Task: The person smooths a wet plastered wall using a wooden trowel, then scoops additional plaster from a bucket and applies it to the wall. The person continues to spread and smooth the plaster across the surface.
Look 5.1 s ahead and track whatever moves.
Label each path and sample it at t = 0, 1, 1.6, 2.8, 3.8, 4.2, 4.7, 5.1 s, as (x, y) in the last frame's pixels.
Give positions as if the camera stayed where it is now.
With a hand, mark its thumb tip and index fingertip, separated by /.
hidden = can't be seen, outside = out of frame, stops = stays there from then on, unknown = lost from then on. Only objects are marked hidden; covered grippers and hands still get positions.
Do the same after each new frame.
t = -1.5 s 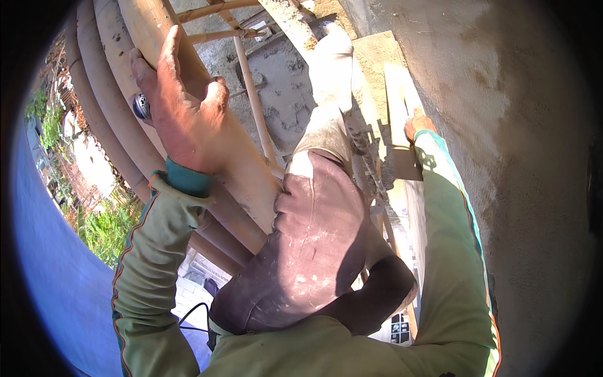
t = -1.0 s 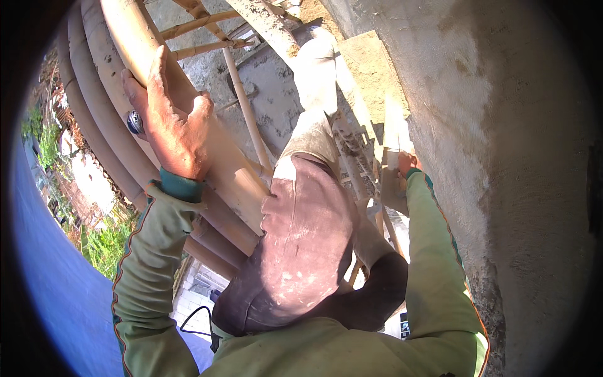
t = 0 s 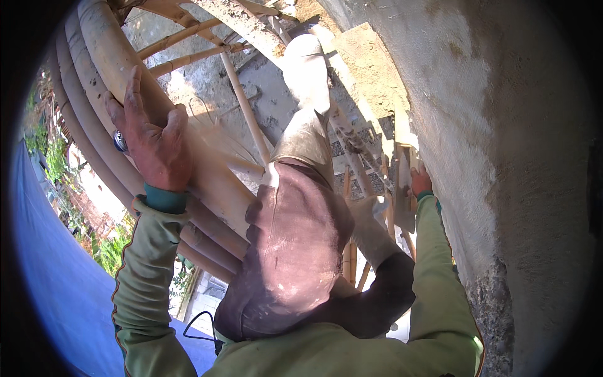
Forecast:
long wooden plastering float: (405, 170) (390, 146) (370, 82) (376, 121) (380, 148) (363, 140) (374, 124) (358, 133)
right hand: (409, 167)/(414, 159) (390, 153)/(392, 150) (371, 102)/(378, 96) (375, 125)/(381, 118) (382, 160)/(384, 150) (361, 137)/(367, 133) (368, 132)/(369, 132) (367, 140)/(363, 142)

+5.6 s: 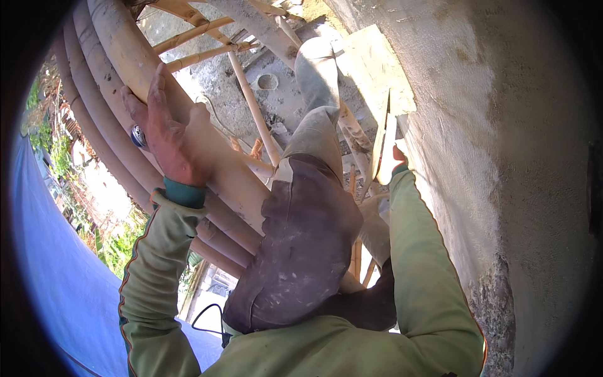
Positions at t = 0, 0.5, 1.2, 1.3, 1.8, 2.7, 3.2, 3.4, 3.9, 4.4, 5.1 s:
long wooden plastering float: (382, 146) (362, 145) (391, 138) (378, 151) (387, 157) (397, 165) (397, 105) (415, 174) (379, 110) (379, 131) (383, 116)
right hand: (388, 144)/(385, 147) (383, 151)/(382, 153) (389, 149)/(391, 147) (381, 160)/(384, 156) (391, 154)/(393, 150) (401, 168)/(408, 157) (402, 123)/(407, 118) (419, 172)/(424, 160) (384, 128)/(388, 114) (381, 146)/(385, 132) (394, 132)/(398, 119)

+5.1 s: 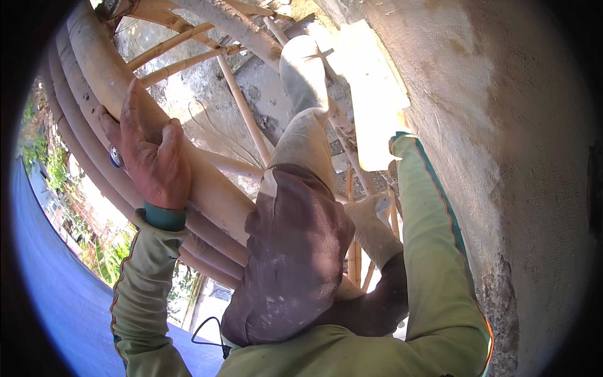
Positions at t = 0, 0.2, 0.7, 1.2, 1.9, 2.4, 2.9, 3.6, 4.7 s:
long wooden plastering float: (375, 113) (387, 107) (426, 183) (410, 87) (364, 61) hidden (399, 285) hidden (96, 84)
left hand: (164, 125)/(140, 83) (164, 133)/(137, 86) (184, 112)/(148, 75) (195, 109)/(153, 74) (192, 114)/(155, 76) (202, 102)/(159, 68) (198, 93)/(165, 59) (75, 165)/(93, 104) (211, 62)/(202, 18)
right hand: (386, 129)/(390, 115) (398, 126)/(402, 120) (435, 187)/(440, 176) (425, 100)/(424, 83) (394, 56)/(397, 43) (478, 84)/(496, 4) (452, 193)/(467, 158) unknown

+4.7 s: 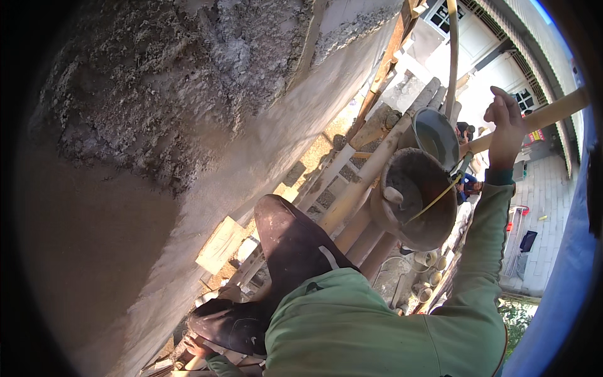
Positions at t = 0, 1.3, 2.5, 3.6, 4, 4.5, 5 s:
long wooden plastering float: (193, 366) (218, 376) stops
pale yellow-green plastic bucket: (434, 139) (434, 139) (221, 251) (213, 240) (212, 237) (205, 239) (196, 253)
left hand: (194, 334)/(183, 335) (218, 288)/(196, 286) (245, 261)/(240, 257) (229, 278)/(241, 260) (228, 274)/(238, 258) (226, 272)/(236, 253) (226, 269)/(237, 251)
right hand: (489, 100)/(483, 90) (430, 53)/(433, 60) (226, 279)/(218, 276) (224, 248)/(214, 236) (216, 249)/(207, 233) (203, 243)/(197, 226) (185, 251)/(182, 234)

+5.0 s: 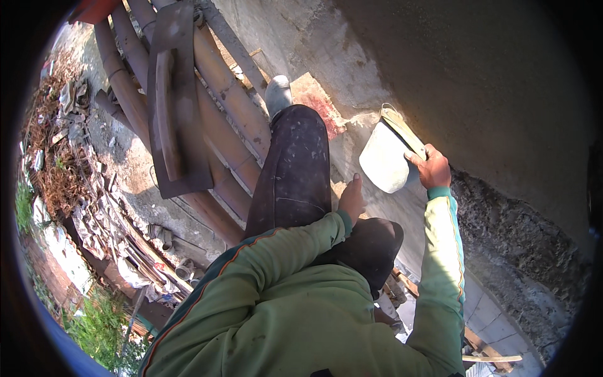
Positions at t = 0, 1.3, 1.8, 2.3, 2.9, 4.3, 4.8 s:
pale yellow-green plastic bucket: (390, 153) (364, 80) (384, 135) (375, 139) (379, 169) (368, 170) (363, 164)
left hand: (358, 176)/(362, 183) (370, 186)/(370, 187) (370, 194)/(364, 182) (360, 185)/(365, 191) (354, 178)/(342, 179) (357, 187)/(350, 178) (336, 184)/(338, 172)
right hand: (408, 154)/(422, 158) (374, 62)/(390, 65) (397, 123)/(409, 127) (389, 122)/(404, 120) (402, 157)/(409, 161) (363, 210)/(379, 207) (356, 219)/(368, 214)

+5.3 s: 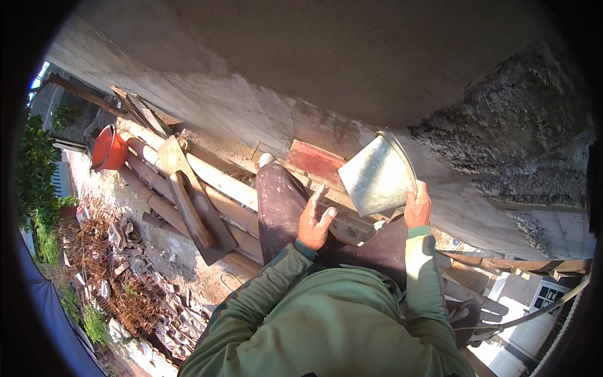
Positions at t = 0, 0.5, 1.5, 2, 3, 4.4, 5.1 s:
pale yellow-green plastic bucket: (379, 175) (482, 216) (532, 236) (527, 261) (454, 238) (438, 209) (466, 218)
metal mason's trowel: hidden hidden hidden hidden (479, 315) (455, 351) (474, 220)
left hand: (328, 209)/(319, 188) (312, 202)/(307, 183) (292, 188)/(286, 167) (292, 187)/(288, 167) (401, 205)/(405, 210) (396, 216)/(404, 209) (428, 220)/(437, 210)
right hand: (408, 187)/(412, 184) (511, 253)/(502, 238) (503, 238)/(511, 235) (501, 232)/(510, 233) (437, 292)/(437, 297) outside/(440, 375) (460, 262)/(472, 251)

